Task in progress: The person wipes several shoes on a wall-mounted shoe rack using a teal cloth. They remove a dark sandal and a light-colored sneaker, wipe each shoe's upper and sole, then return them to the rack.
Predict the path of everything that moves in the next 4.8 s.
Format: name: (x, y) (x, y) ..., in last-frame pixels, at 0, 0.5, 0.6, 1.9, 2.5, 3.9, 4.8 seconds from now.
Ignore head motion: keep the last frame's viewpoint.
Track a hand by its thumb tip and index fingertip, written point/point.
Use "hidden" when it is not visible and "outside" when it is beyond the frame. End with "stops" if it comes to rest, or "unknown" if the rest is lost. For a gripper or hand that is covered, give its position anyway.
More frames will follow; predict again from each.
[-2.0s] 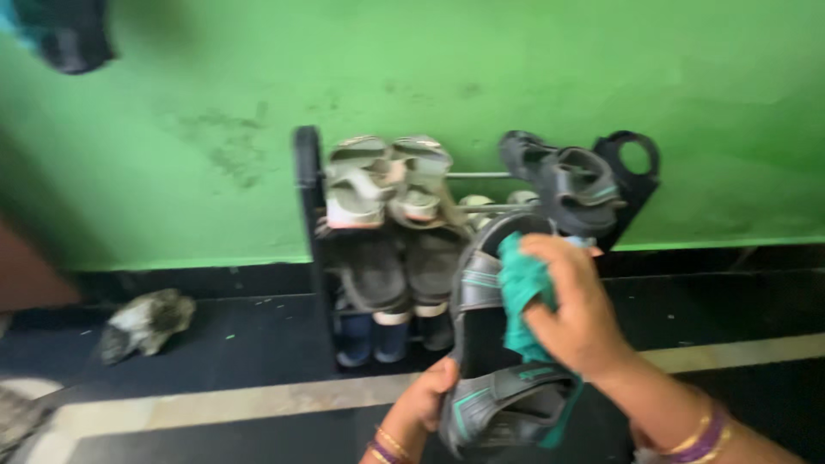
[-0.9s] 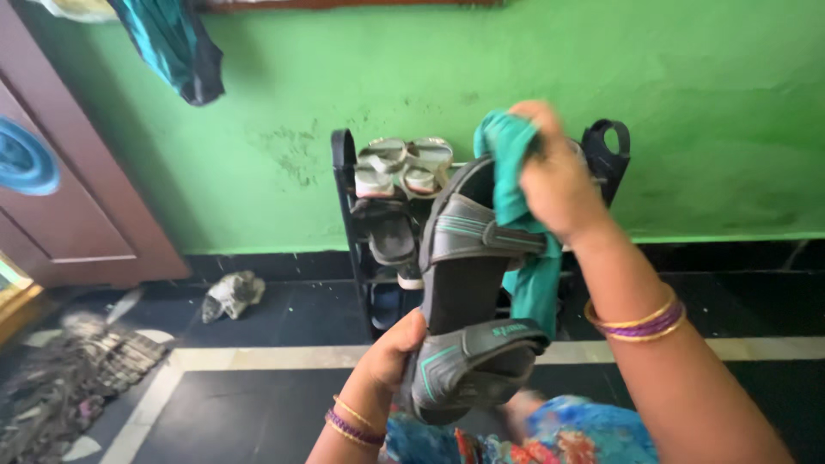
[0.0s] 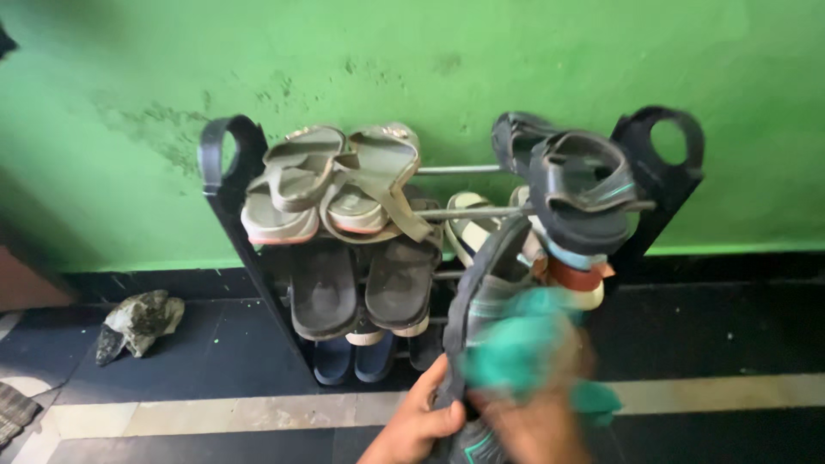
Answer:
dark gray sandal with teal stripes: (485, 322) (494, 323) (492, 329) (466, 336) (463, 317) (468, 321) (456, 311)
teal cloth: (528, 348) (496, 367) (524, 360) (603, 343) (464, 335) (452, 331) (461, 373)
left hand: (456, 403)/(450, 350) (462, 386)/(465, 338) (455, 389)/(457, 366) (451, 386)/(452, 331) (430, 359)/(454, 328) (449, 375)/(455, 345) (443, 362)/(459, 335)
right hand: (506, 380)/(538, 315) (515, 388)/(505, 349) (527, 373)/(522, 344) (579, 377)/(607, 316) (476, 361)/(470, 331) (466, 379)/(449, 346) (457, 406)/(470, 373)

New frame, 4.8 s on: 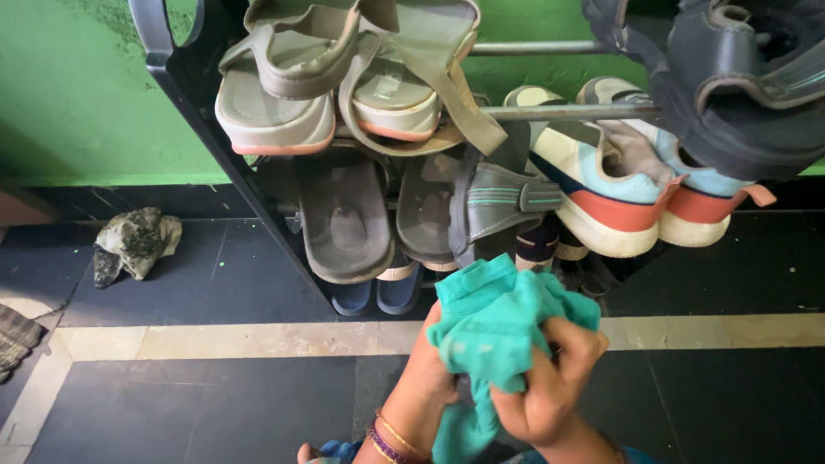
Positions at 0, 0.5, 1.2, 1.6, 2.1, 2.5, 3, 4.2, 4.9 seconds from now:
dark gray sandal with teal stripes: (496, 251) (500, 268) (501, 271) (487, 263) (488, 266) (489, 262) (492, 264) (490, 264) (502, 274)
teal cloth: (500, 329) (578, 272) (588, 281) (529, 285) (573, 285) (531, 357) (517, 363) (535, 379) (610, 369)
left hand: (476, 312)/(495, 280) (466, 303)/(491, 268) (464, 304)/(488, 274) (452, 303)/(488, 271) (444, 297)/(483, 269) (440, 295)/(486, 275) (459, 298)/(486, 268) (474, 299)/(484, 270) (521, 369)/(545, 332)
right hand: (492, 367)/(512, 330) (583, 269)/(591, 248) (589, 270)/(588, 245) (531, 301)/(548, 253) (581, 291)/(600, 261) (524, 415)/(536, 344) (492, 418)/(501, 338) (526, 415)/(530, 361) (604, 406)/(602, 349)

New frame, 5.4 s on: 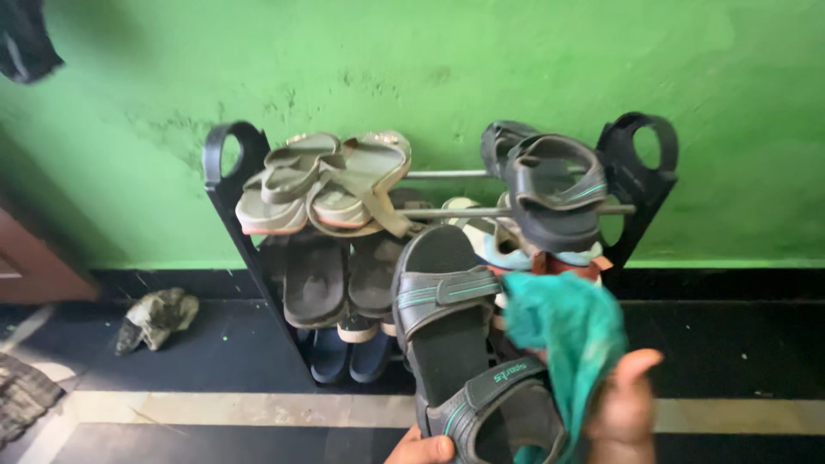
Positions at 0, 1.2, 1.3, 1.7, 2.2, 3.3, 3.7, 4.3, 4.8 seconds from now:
dark gray sandal with teal stripes: (464, 351) (539, 251) (539, 251) (549, 256) (600, 296) (660, 270) (518, 272) (600, 336) (478, 327)
teal cloth: (570, 335) (651, 343) (661, 339) (636, 354) (667, 322) (718, 381) (561, 358) (773, 370) (617, 318)
left hand: (444, 445)/(481, 400) (598, 329)/(502, 252) (604, 334)/(514, 258) (607, 349)/(517, 267) (595, 404)/(585, 317) (697, 443)/(615, 322) (488, 319)/(484, 285) (585, 378)/(572, 365) (501, 390)/(486, 364)
right hand: (657, 349)/(571, 298) (606, 345)/(646, 274) (608, 340)/(645, 278) (610, 319)/(641, 308) (753, 364)/(656, 295) (638, 351)/(682, 329) (538, 387)/(567, 339) (741, 362)/(716, 332) (593, 300)/(611, 283)

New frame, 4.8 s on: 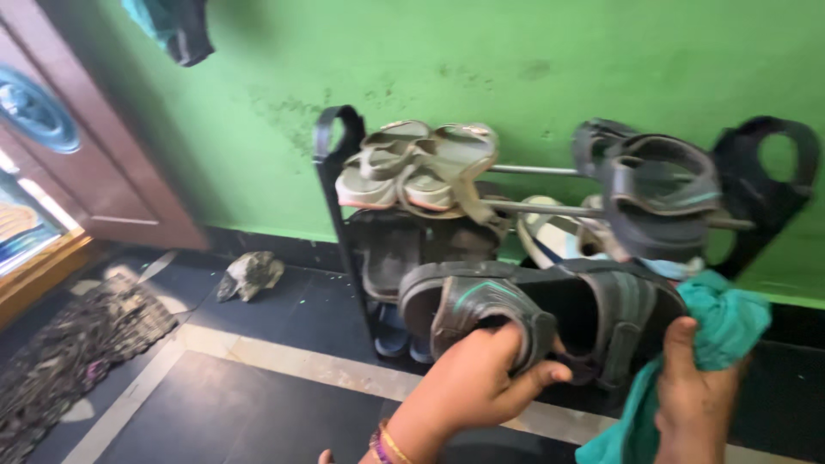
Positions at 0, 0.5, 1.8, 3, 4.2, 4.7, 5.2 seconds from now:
dark gray sandal with teal stripes: (548, 320) (483, 322) (410, 331) (385, 325) (385, 319) (416, 319) (418, 301)
teal cloth: (706, 338) (616, 325) (447, 313) (442, 328) (385, 279) (506, 418) (504, 376)
left hand: (566, 377)/(553, 352) (455, 360)/(450, 342) (427, 396)/(440, 354) (345, 323)/(355, 277) (363, 321)/(370, 280) (384, 320)/(381, 294) (419, 318)/(415, 302)
right hand: (680, 314)/(704, 301) (580, 333)/(595, 295) (438, 350)/(452, 311) (447, 366)/(424, 333) (387, 330)/(363, 297) (530, 431)/(509, 389) (529, 388)/(546, 342)

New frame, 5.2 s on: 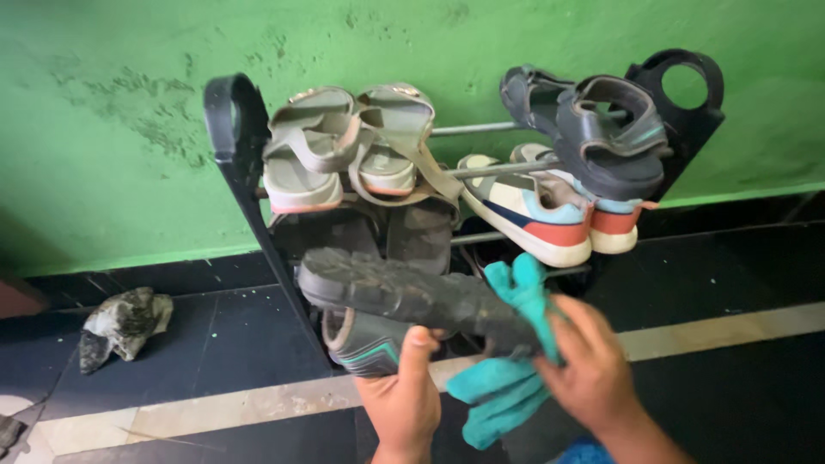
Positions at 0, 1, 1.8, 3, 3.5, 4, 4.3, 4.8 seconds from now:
dark gray sandal with teal stripes: (415, 309) (481, 288) (479, 284) (483, 296) (481, 303) (494, 300) (465, 287) (469, 285)
teal cloth: (513, 354) (539, 152) (538, 204) (536, 241) (626, 160) (541, 226) (520, 250) (475, 270)
left hand: (424, 330)/(412, 312) (456, 354)/(464, 296) (446, 334)/(460, 292) (446, 343)/(474, 308) (429, 363)/(459, 313) (443, 349)/(476, 311) (420, 331)/(456, 302) (445, 337)/(469, 306)
right hand: (537, 358)/(549, 308) (525, 133)/(556, 101) (533, 241)/(530, 203) (496, 206)/(488, 189) (623, 101)/(621, 66) (534, 195)/(519, 175) (525, 301)/(526, 275) (480, 297)/(469, 264)

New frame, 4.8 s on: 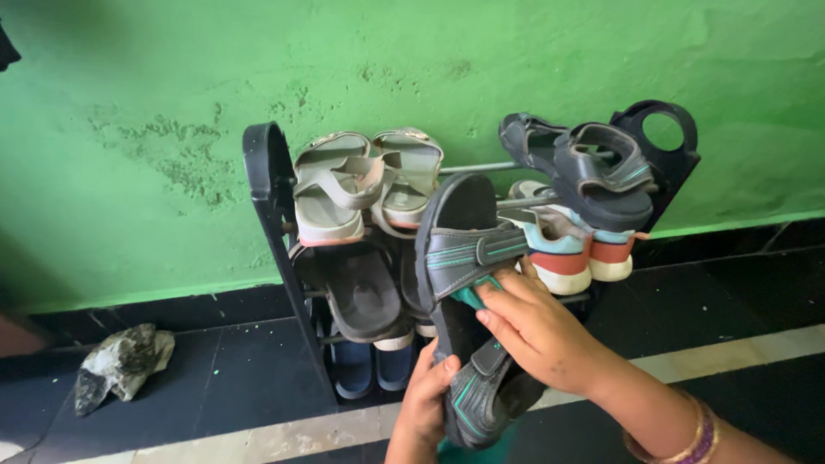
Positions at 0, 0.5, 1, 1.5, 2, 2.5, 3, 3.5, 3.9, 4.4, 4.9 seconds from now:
dark gray sandal with teal stripes: (470, 309) (451, 304) (472, 312) (478, 314) (475, 308) (462, 308) (491, 303) (491, 310) (480, 301) (460, 294) (516, 258)
teal cloth: (477, 294) (462, 331) (468, 320) (503, 318) (517, 338) (607, 382) (489, 394) outside (540, 414) (520, 422) (619, 365)
left hand: (450, 360)/(470, 330) (426, 358)/(452, 322) (443, 353)/(470, 329) (462, 356)/(473, 329) (460, 358)/(467, 326) (419, 341)/(475, 334) (459, 343)/(489, 336) (462, 351)/(487, 325) (460, 343)/(480, 313) (443, 345)/(460, 310) (514, 316)/(490, 266)
right hand: (483, 318)/(471, 288) (493, 374)/(465, 361) (491, 340)/(464, 323) (524, 342)/(500, 329) (524, 333)/(498, 315) (640, 410)/(620, 353) (481, 432)/(482, 346) (530, 443)/(516, 385) (549, 425)/(575, 377) (534, 424)/(525, 403) (647, 371)/(674, 337)

